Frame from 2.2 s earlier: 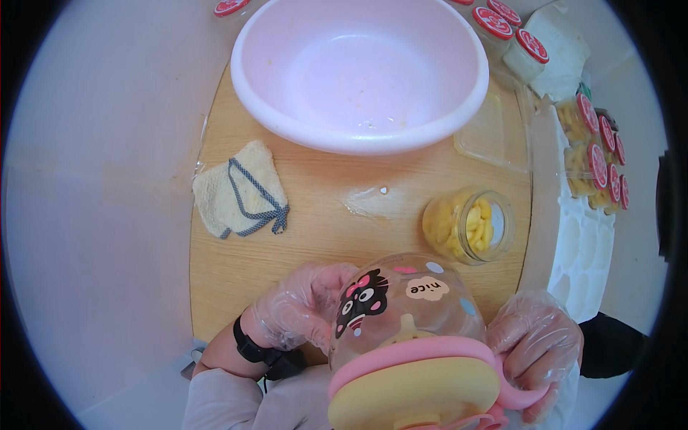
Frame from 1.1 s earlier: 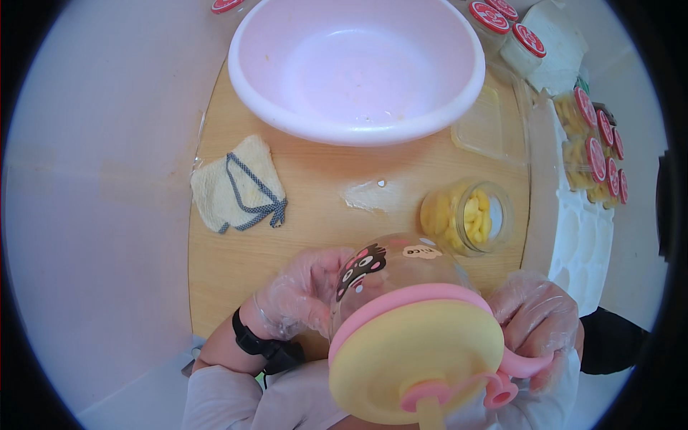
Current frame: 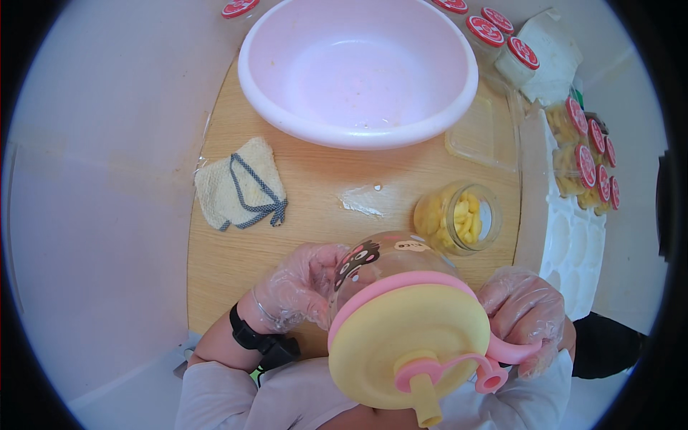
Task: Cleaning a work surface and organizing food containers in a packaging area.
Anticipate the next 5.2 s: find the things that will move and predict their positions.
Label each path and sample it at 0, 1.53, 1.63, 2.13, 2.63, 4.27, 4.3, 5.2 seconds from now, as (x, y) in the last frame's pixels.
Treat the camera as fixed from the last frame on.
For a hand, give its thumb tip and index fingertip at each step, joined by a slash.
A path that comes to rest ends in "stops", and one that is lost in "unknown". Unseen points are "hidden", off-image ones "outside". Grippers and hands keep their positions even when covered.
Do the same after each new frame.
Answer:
clear straw cup with yellow lid: (406, 318) (405, 322) (406, 323) (403, 328) (402, 329) (406, 300) (406, 300) (399, 291)
left hand: (336, 320)/(366, 270) (324, 326)/(360, 280) (325, 326)/(360, 280) (319, 325)/(352, 289) (316, 329)/(354, 289) (336, 282)/(354, 277) (336, 282)/(354, 277) (330, 284)/(352, 271)
right hand: (515, 379)/(514, 356) (500, 385)/(510, 373) (503, 385)/(512, 374) (515, 378)/(525, 376) (515, 379)/(523, 374) (492, 323)/(516, 323) (489, 323)/(515, 324) (472, 310)/(491, 317)

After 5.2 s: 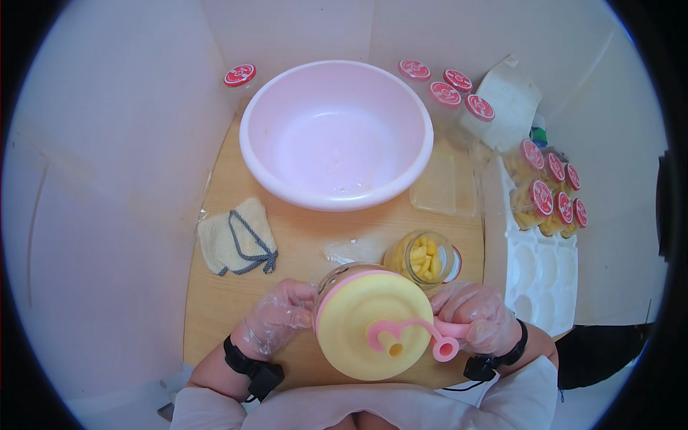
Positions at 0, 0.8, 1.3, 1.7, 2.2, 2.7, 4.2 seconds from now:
clear straw cup with yellow lid: (372, 319) (374, 337) (373, 346) (374, 348) (375, 349) (376, 348) (608, 133)
left hand: (315, 317)/(334, 308) (312, 326)/(334, 311) (303, 331)/(332, 308) (315, 322)/(328, 313) (312, 319)/(324, 316) (309, 334)/(332, 316) (270, 241)/(291, 238)
right hand: (432, 329)/(451, 334) (445, 344)/(474, 339) (457, 373)/(480, 355) (460, 371)/(481, 352) (469, 374)/(479, 354) (466, 375)/(482, 357) (641, 159)/(631, 149)

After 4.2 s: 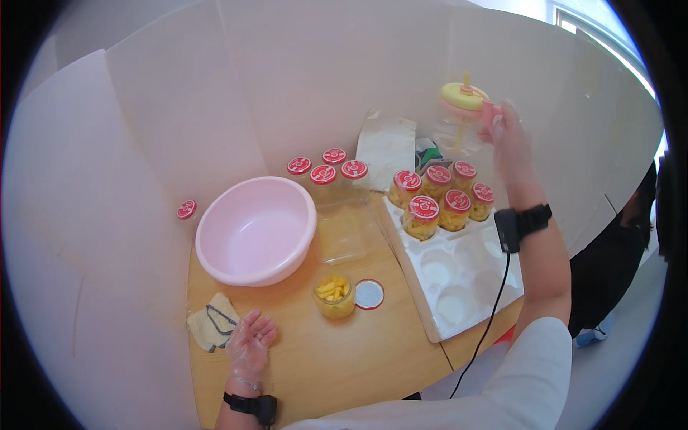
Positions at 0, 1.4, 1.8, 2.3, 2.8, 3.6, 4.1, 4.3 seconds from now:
clear straw cup with yellow lid: (460, 116) (448, 150) (442, 152) (444, 154) (436, 155) stops
left hand: (239, 320)/(255, 315) (227, 325)/(249, 318) (226, 326)/(250, 318) (232, 324)/(253, 316) (247, 322)/(259, 311) (238, 319)/(257, 313) stops
right hand: (500, 108)/(490, 108) (460, 132)/(453, 135) (451, 139)/(444, 141) (452, 145)/(448, 148) (426, 128)/(425, 130) (343, 242)/(344, 248) (340, 259)/(349, 266) (340, 261)/(348, 267)

